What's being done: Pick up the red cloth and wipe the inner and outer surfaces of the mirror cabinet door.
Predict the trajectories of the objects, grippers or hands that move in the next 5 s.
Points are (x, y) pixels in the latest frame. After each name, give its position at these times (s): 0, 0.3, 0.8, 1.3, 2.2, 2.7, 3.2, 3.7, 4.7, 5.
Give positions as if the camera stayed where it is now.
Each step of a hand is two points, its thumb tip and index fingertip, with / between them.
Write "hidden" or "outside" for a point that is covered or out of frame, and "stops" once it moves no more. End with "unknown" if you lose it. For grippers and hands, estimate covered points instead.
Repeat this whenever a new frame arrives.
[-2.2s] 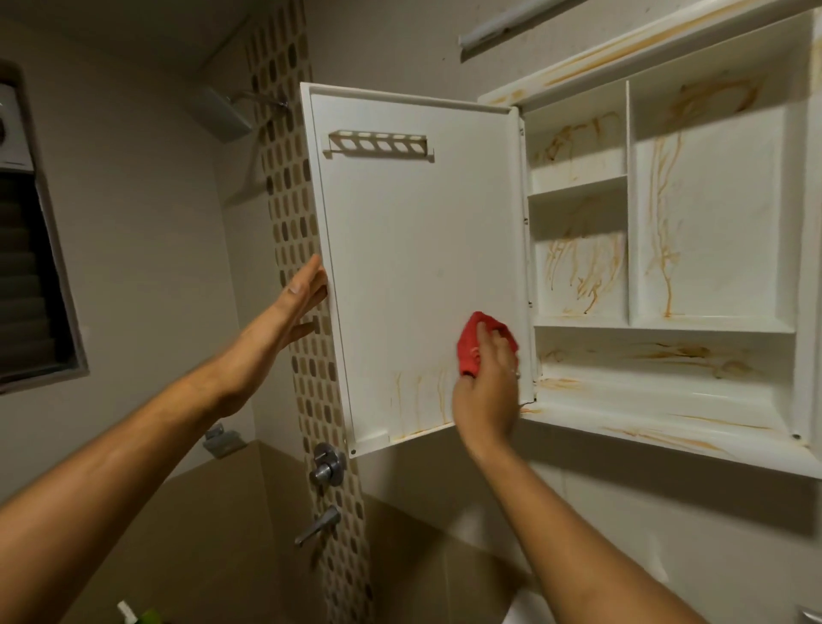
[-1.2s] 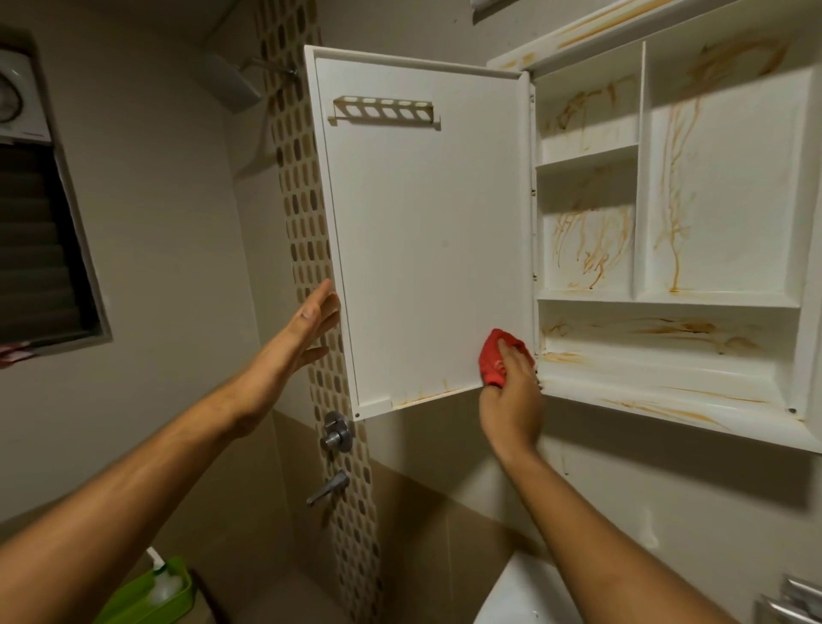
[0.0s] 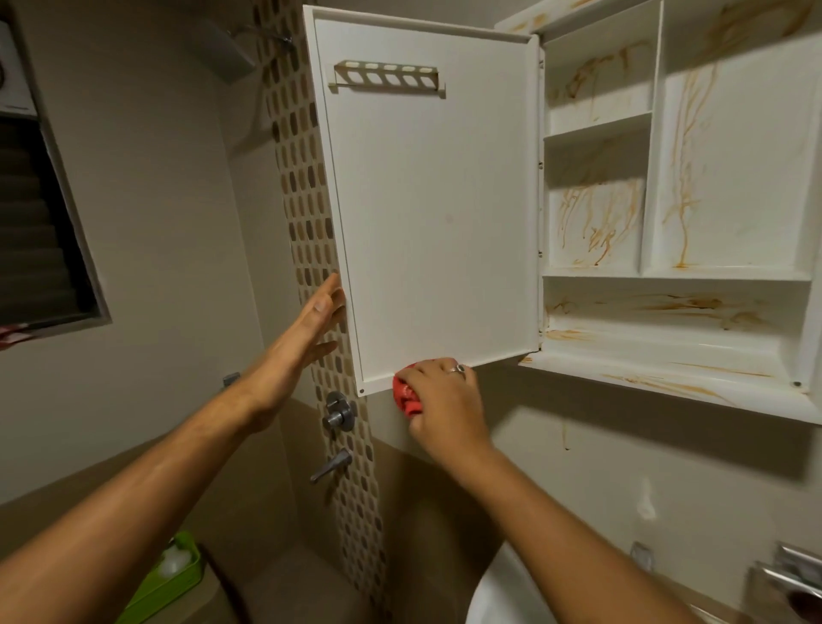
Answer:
red cloth: (407, 394) (483, 366) (508, 361) (515, 363) (365, 394) (374, 390) (505, 366) (506, 358) (489, 375) (434, 397)
white mirror cabinet door: (435, 202) (425, 203) (412, 207) (424, 206) (432, 201) (424, 202) (428, 205) (437, 203) (410, 202) (403, 205)
left hand: (326, 297)/(336, 270) (327, 306)/(338, 272) (319, 317)/(343, 272) (322, 333)/(344, 275) (313, 299)/(325, 280) (311, 298)/(325, 278) (321, 316)/(329, 281) (326, 317)/(330, 281) (305, 316)/(330, 278) (298, 309)/(330, 279)
right hand: (413, 418)/(404, 383) (494, 377)/(486, 359) (509, 376)/(502, 356) (523, 377)/(517, 359) (370, 408)/(363, 387) (374, 398)/(373, 361) (510, 386)/(499, 361) (515, 365)/(516, 350) (499, 391)/(493, 364) (436, 400)/(448, 373)

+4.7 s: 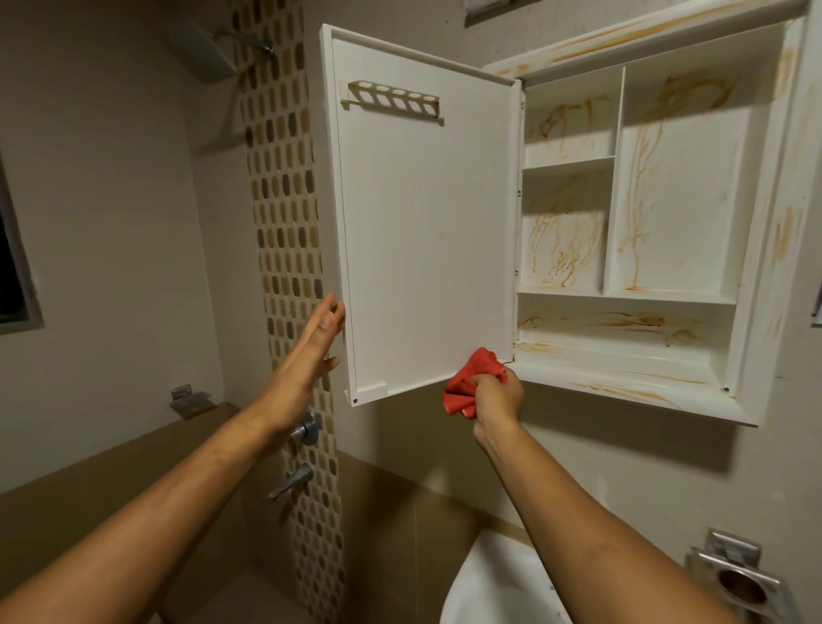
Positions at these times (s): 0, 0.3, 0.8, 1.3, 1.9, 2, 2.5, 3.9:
red cloth: (471, 382) (421, 403) (364, 427) (351, 367) (340, 256) (340, 303) (317, 191) (497, 75)
white mirror cabinet door: (428, 219) (421, 221) (421, 220) (441, 225) (446, 229) (444, 227) (444, 234) (433, 218)
left hand: (332, 318)/(334, 285) (326, 312)/(333, 286) (246, 332)/(267, 301) (215, 303)/(226, 270) (157, 254)/(164, 230) (162, 248)/(170, 228) (215, 146)/(209, 145) outside
right hand: (481, 397)/(475, 372) (424, 406)/(434, 380) (372, 428)/(373, 409) (367, 439)/(328, 399) (355, 337)/(324, 305) (363, 376)/(327, 343) (338, 232)/(319, 216) (506, 102)/(497, 93)

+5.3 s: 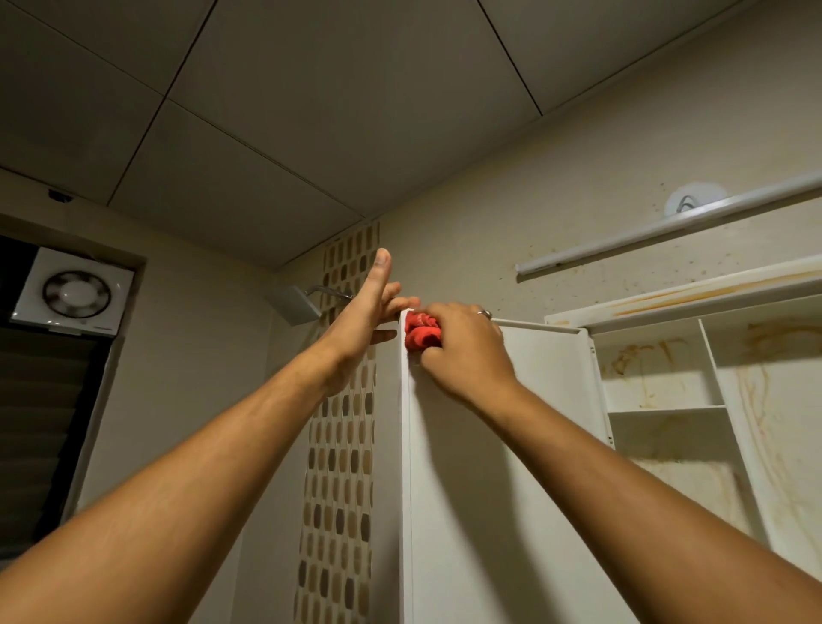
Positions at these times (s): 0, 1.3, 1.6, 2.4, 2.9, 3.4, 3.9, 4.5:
red cloth: (423, 331) (454, 332) (431, 329) (428, 340) (445, 349) (439, 385) (426, 393) (500, 393)
white mirror cabinet door: (503, 482) (512, 480) (514, 483) (509, 493) (515, 500) (519, 501) (509, 498) (511, 497)
left hand: (386, 248)/(398, 279) (389, 260)/(409, 281) (397, 257)/(408, 279) (406, 263)/(418, 288) (417, 258)/(414, 278) (420, 261)/(432, 293) (409, 267)/(422, 288) (411, 264)/(434, 297)
right hand: (423, 344)/(419, 312) (467, 343)/(456, 338) (440, 342)/(432, 337) (429, 369)/(426, 349) (452, 360)/(434, 348) (422, 416)/(438, 358) (418, 420)/(422, 370) (518, 427)/(505, 387)

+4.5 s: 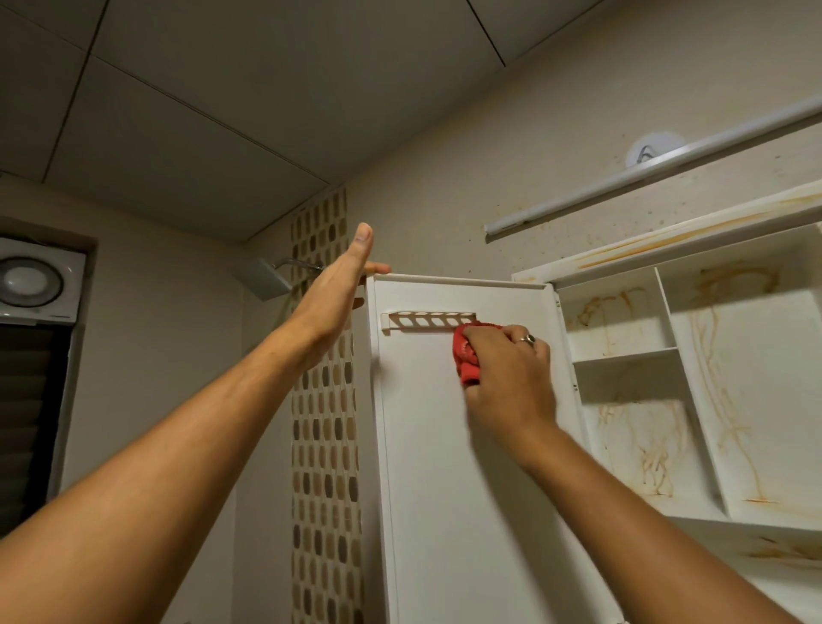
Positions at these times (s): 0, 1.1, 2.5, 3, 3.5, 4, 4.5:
red cloth: (469, 351) (431, 352) (463, 346) (524, 353) (500, 307) (547, 378) (538, 302)
white mirror cabinet door: (478, 445) (479, 443) (476, 445) (488, 442) (501, 428) (502, 434) (495, 427)
left hand: (367, 225)/(396, 259) (374, 230)/(394, 262) (380, 237)/(393, 259) (381, 229)/(402, 258) (386, 234)/(409, 248) stops
right hand: (487, 382)/(473, 345) (423, 383)/(438, 329) (455, 375)/(456, 336) (530, 385)/(532, 331) (519, 326)/(511, 286) (548, 406)/(548, 374) (537, 324)/(549, 299)

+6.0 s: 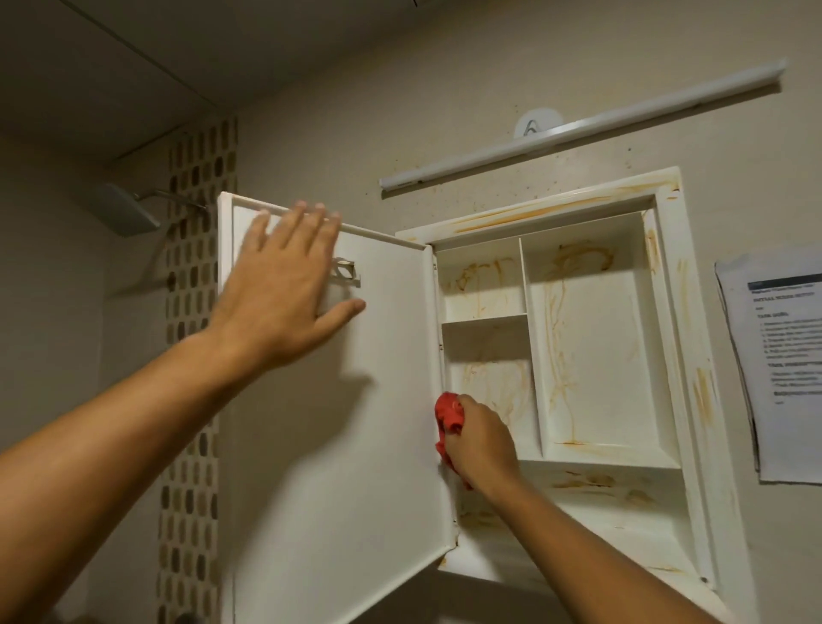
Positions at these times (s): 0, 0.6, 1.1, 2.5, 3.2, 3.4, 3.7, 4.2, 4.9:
red cloth: (450, 419) (458, 417) (445, 436) (447, 469) (453, 517) (438, 393) (397, 377) (332, 382) (357, 356)
white mirror cabinet door: (339, 399) (348, 389) (340, 392) (331, 388) (331, 389) (334, 401) (334, 414) (336, 419) (329, 408)
left hand: (366, 291)/(329, 212) (421, 389)/(412, 311) (396, 382)/(402, 316) (362, 451)/(371, 374) (356, 460)/(369, 379) (352, 450)/(370, 372) (322, 414)/(347, 348) (243, 308)/(247, 236) (210, 302)/(225, 222)
right hand: (449, 434)/(444, 413) (461, 407)/(450, 407) (446, 452)/(445, 425) (450, 479)/(442, 455) (462, 512)/(445, 493) (446, 394)/(433, 368) (390, 418)/(390, 364) (334, 417)/(328, 360) (375, 369)/(361, 326)

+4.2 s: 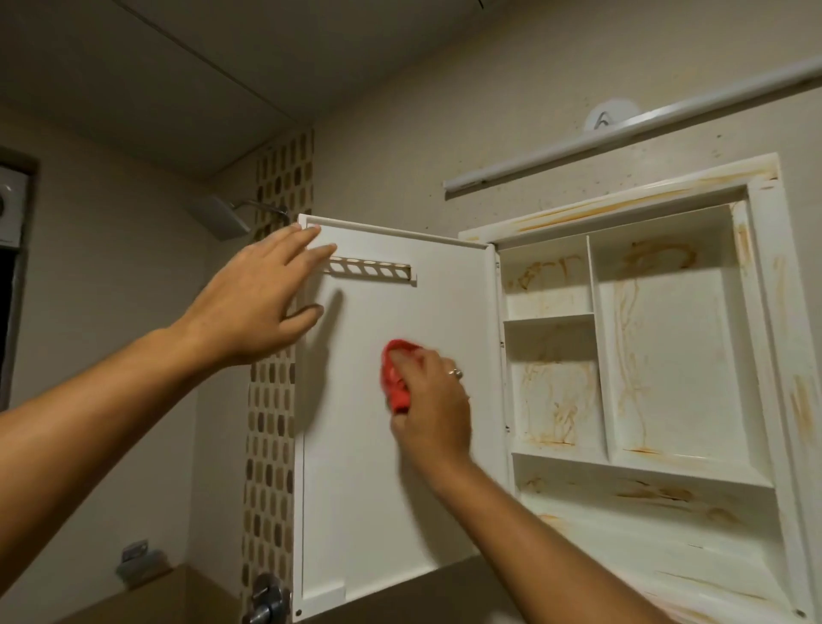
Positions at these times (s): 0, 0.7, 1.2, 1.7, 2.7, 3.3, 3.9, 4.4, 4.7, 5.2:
red cloth: (398, 373) (420, 350) (394, 298) (378, 298) (324, 310) (352, 417) (347, 549) (427, 400) (459, 378) (445, 350)
white mirror cabinet door: (402, 405) (403, 396) (403, 391) (399, 391) (404, 400) (412, 381) (408, 376) (419, 403) stops
left hand: (324, 302)/(329, 239) (298, 297)/(311, 227) (277, 258)/(295, 216) (272, 251)/(293, 219) (270, 247)/(290, 220) (247, 349)/(267, 315) (290, 434)/(287, 390) (424, 434)/(412, 352) (466, 418)/(472, 362) (447, 335)/(431, 315)
right hand: (399, 405)/(395, 352) (438, 363)/(426, 322) (403, 320)/(398, 275) (362, 325)/(373, 279) (326, 349)/(319, 293) (356, 476)/(320, 425) (350, 604)/(308, 570) (429, 370)/(416, 362) (458, 335)/(447, 334) (446, 296)/(435, 287)

